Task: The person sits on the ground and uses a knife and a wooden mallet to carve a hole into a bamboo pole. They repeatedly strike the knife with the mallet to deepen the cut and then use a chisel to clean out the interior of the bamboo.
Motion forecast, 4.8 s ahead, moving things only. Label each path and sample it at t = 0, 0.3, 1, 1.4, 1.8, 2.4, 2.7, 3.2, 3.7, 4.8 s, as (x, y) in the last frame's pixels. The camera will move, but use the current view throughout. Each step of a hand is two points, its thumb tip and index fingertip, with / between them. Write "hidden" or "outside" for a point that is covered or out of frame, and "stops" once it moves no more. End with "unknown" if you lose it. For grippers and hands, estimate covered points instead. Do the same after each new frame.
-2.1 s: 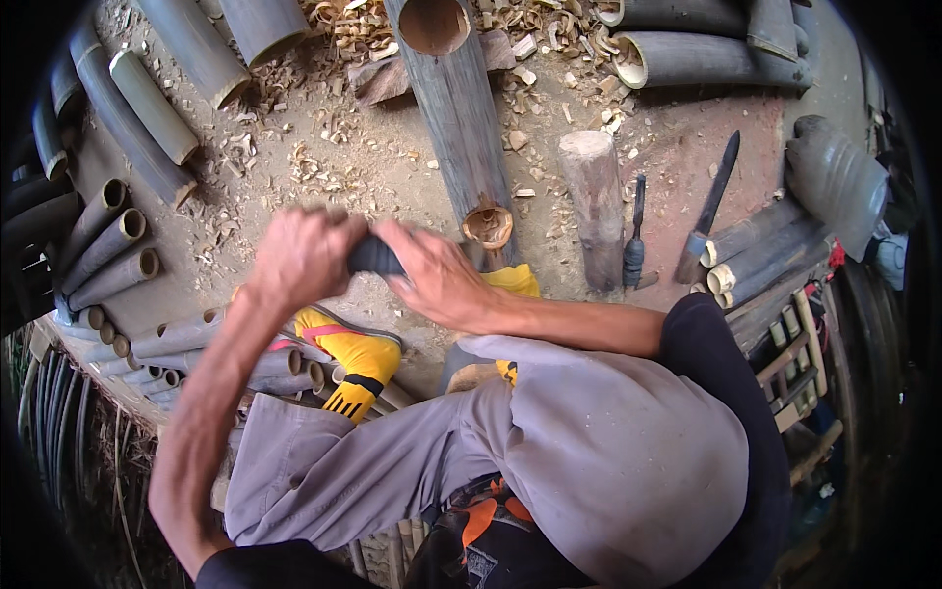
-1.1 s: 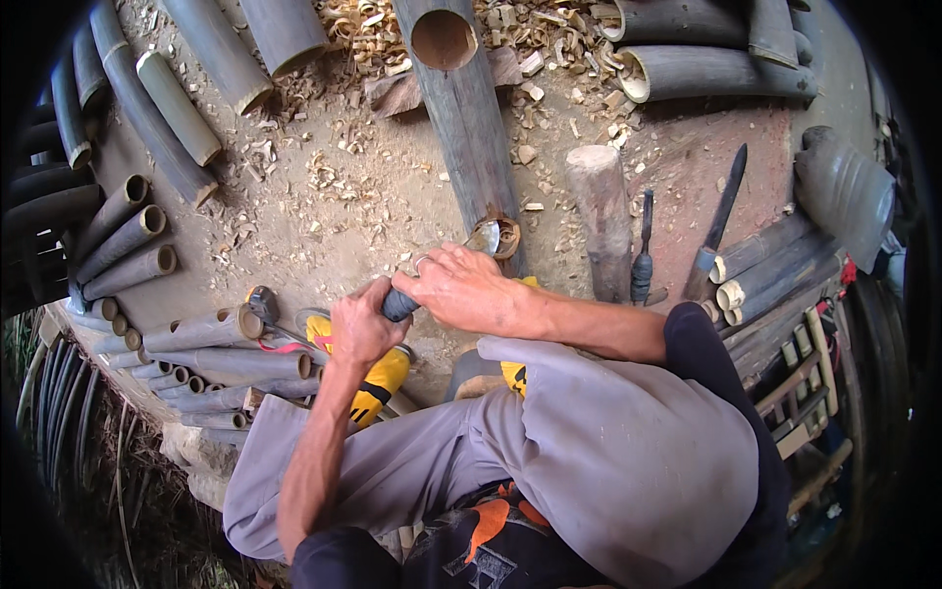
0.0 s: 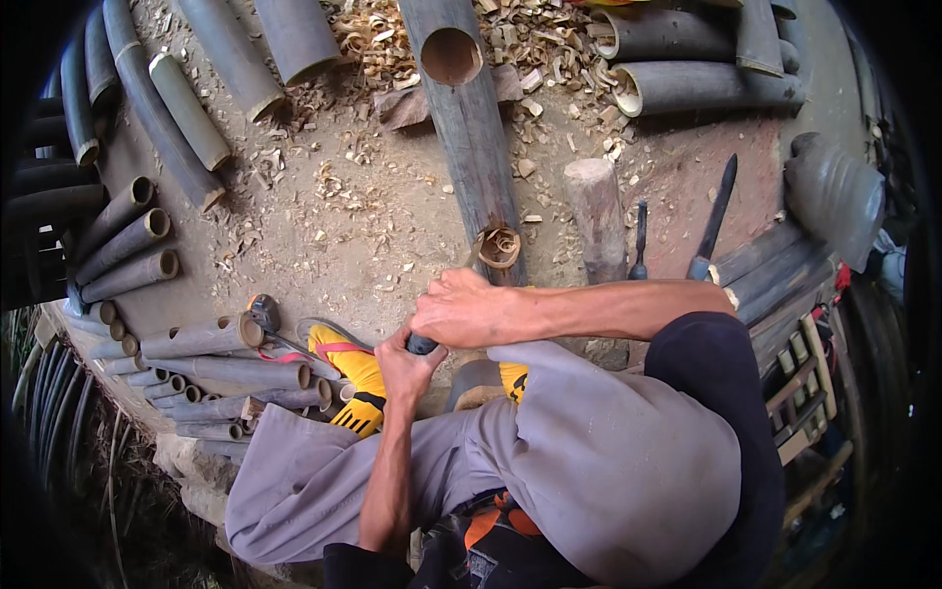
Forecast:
curved knife with black wrapped handle: (428, 333) (402, 264) (496, 345) (397, 286) (450, 205) (567, 292) (560, 280) (548, 221) (554, 251) (516, 300)
left hand: (433, 342)/(419, 328) (368, 269)/(370, 252) (510, 359)/(492, 347) (381, 301)/(375, 279) (404, 204)/(399, 194) (559, 350)/(535, 297) (545, 247)/(549, 264) (507, 232)/(528, 210) (538, 236)/(559, 230) (518, 271)/(525, 289)
right hand: (436, 320)/(419, 312) (426, 269)/(403, 239) (500, 345)/(502, 337) (433, 287)/(402, 264) (452, 237)/(446, 192) (552, 313)/(560, 261) (558, 305)/(555, 258) (558, 226)/(529, 208) (582, 265)/(559, 230) (521, 326)/(523, 295)

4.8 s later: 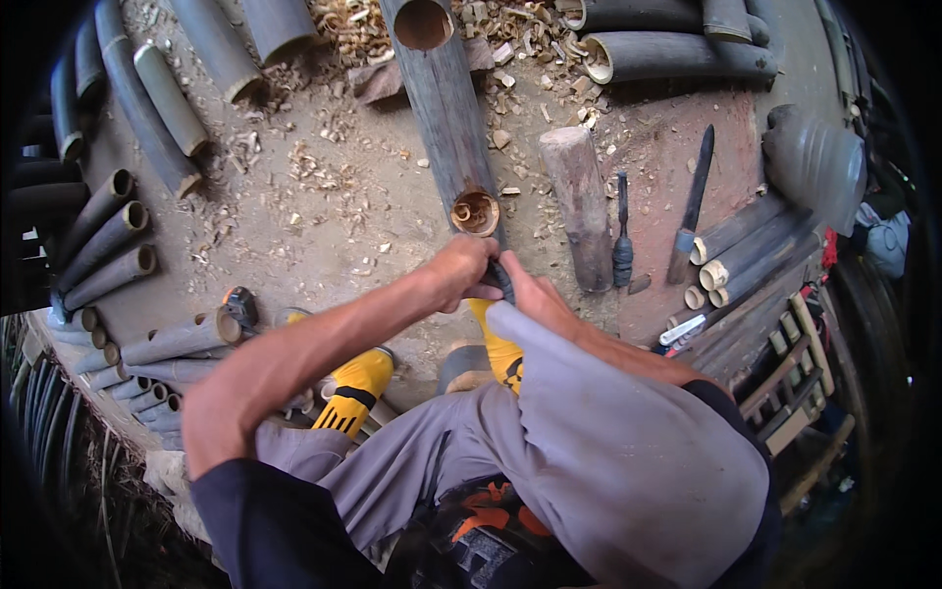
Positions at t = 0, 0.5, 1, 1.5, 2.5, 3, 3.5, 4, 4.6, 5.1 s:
curved knife with black wrapped handle: (500, 277) (530, 202) (536, 221) (381, 266) (379, 275) (435, 321) (405, 202) (392, 308) (396, 210) (423, 322)
left hand: (501, 247)/(509, 267) (506, 194)/(525, 184) (526, 274)/(532, 230) (353, 282)/(350, 252) (371, 293)/(367, 272) (455, 327)/(436, 314) (363, 187)/(371, 177) (401, 320)/(389, 308) (355, 209)/(359, 198) (434, 343)/(423, 324)
right hand: (506, 303)/(507, 272) (549, 193)/(523, 170) (546, 254)/(540, 238) (407, 276)/(387, 236) (417, 278)/(396, 258) (451, 308)/(445, 302) (428, 219)/(418, 178) (420, 288)/(397, 277) (423, 225)/(399, 186) (446, 302)/(432, 293)

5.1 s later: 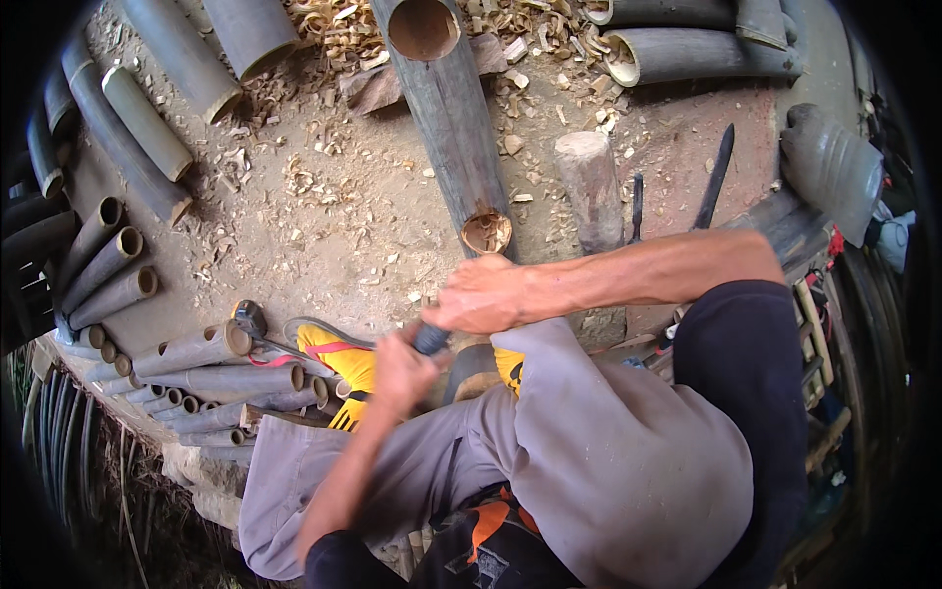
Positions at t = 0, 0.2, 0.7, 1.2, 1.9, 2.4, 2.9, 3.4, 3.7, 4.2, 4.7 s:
curved knife with black wrapped handle: (434, 333) (494, 341) (397, 269) (410, 341) (567, 278) (541, 241) (572, 250) (569, 224) (575, 250) (563, 267) (563, 269)
left hand: (446, 352)/(435, 332) (510, 351)/(490, 335) (355, 272)/(356, 257) (404, 343)/(381, 338) (547, 234)/(542, 251) (504, 216)/(518, 193) (538, 218)/(556, 223) (542, 214)/(557, 193) (550, 239)/(566, 240) (541, 237)/(556, 241) (539, 249)/(555, 258)
right hand: (457, 314)/(443, 305) (501, 320)/(496, 312) (431, 262)/(406, 241) (451, 299)/(422, 265) (560, 287)/(565, 242) (562, 206)/(555, 192) (594, 270)/(597, 242) (601, 190)/(579, 180) (604, 261)/(586, 235) (583, 275)/(571, 240) (583, 281)/(570, 258)

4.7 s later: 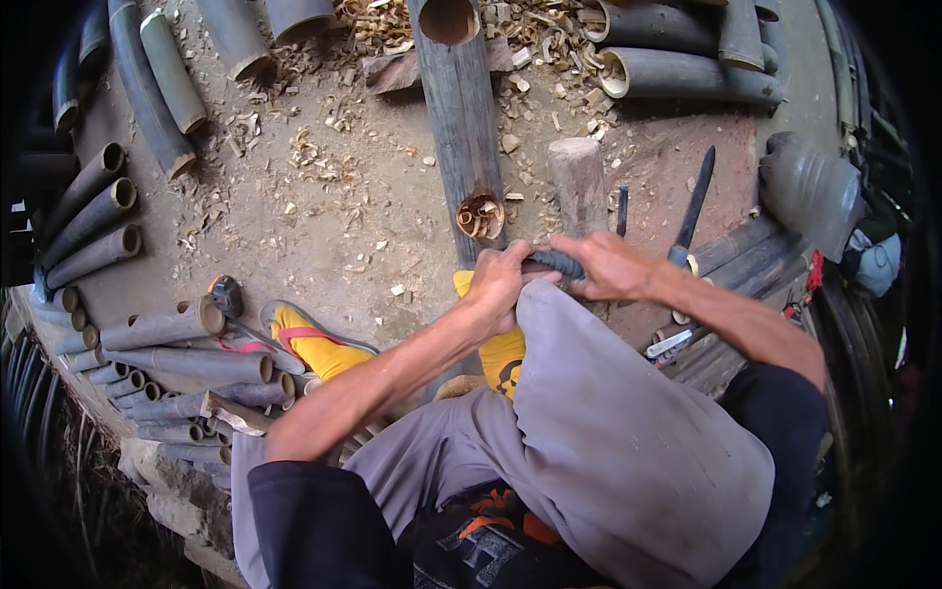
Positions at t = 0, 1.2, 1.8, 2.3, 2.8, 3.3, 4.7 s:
curved knife with black wrapped handle: (553, 261) (524, 181) (663, 218) (657, 210) (657, 222) (706, 330) (706, 330)
long gray bamboo pole: (235, 37) (235, 37) (235, 37) (235, 37) outside (285, 246) (804, 484)
left hand: (529, 244)/(544, 256) (501, 221)/(532, 224) (339, 165)/(339, 159) (289, 108)/(283, 110) (272, 38)/(248, 58) (464, 283)/(461, 266) unknown
right hand: (570, 281)/(559, 258) (545, 172)/(542, 165) (643, 212)/(661, 210) (639, 215)/(664, 207) (653, 240)/(663, 225) (499, 243)/(469, 185) (481, 227)/(494, 169)

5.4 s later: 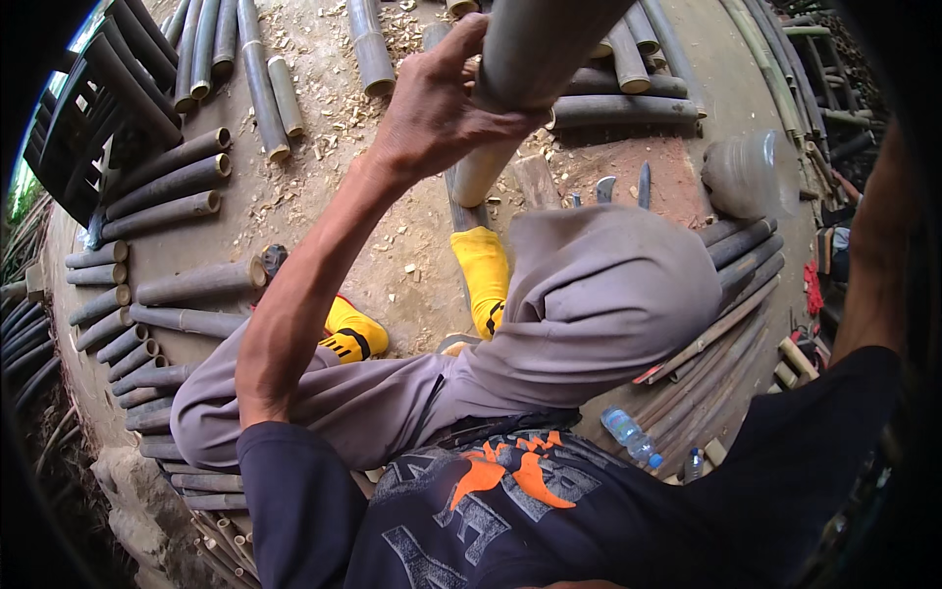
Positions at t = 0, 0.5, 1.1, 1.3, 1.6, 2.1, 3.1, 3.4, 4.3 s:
long gray bamboo pole: (518, 74) (517, 56) (503, 73) (472, 63) (453, 31) (440, 56) (453, 50) (475, 58) (594, 96)
left hand: (545, 126)/(518, 28) (520, 132)/(492, 48) (493, 135)/(476, 63) (455, 142)/(440, 90) (449, 147)/(441, 102) (448, 146)/(436, 88) (456, 147)/(445, 90) (474, 149)/(457, 86) (517, 184)/(492, 126)

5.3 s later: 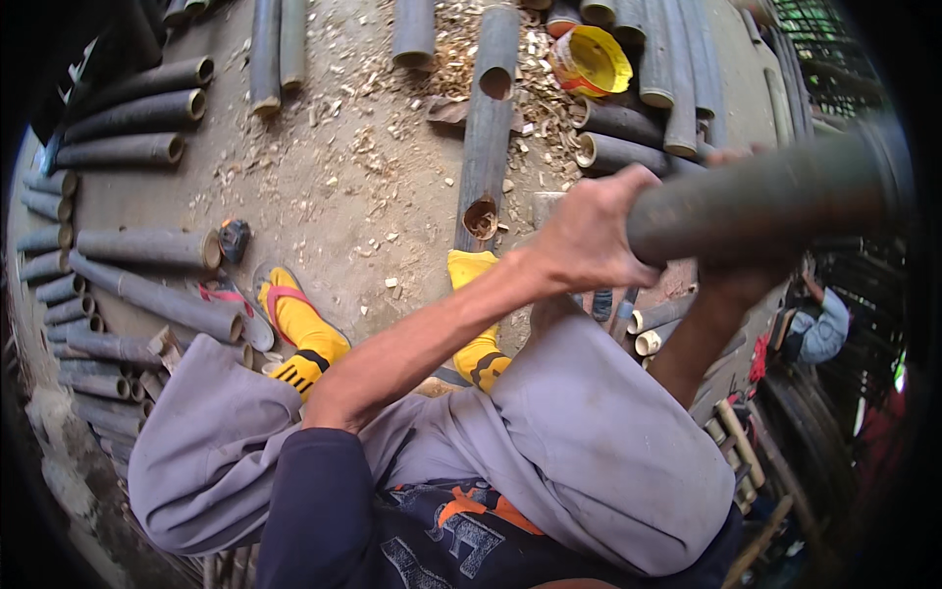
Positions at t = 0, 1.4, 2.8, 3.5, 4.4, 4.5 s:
curved knife with black wrapped handle: (602, 305) (618, 100) (527, 275) (518, 286) (519, 277) (519, 269)
long gray bamboo pole: (721, 206) (371, 97) stops
left hand: (647, 264)/(644, 196) (518, 234)/(517, 220) (523, 233)/(539, 237) (514, 239)/(531, 254) (513, 237)/(530, 242) (511, 235)/(527, 239)
right hand: (768, 218)/(763, 171) (615, 112)/(616, 91) (564, 251)/(527, 231) (542, 266)/(525, 250) (547, 258)/(524, 241) (553, 251)/(522, 238)

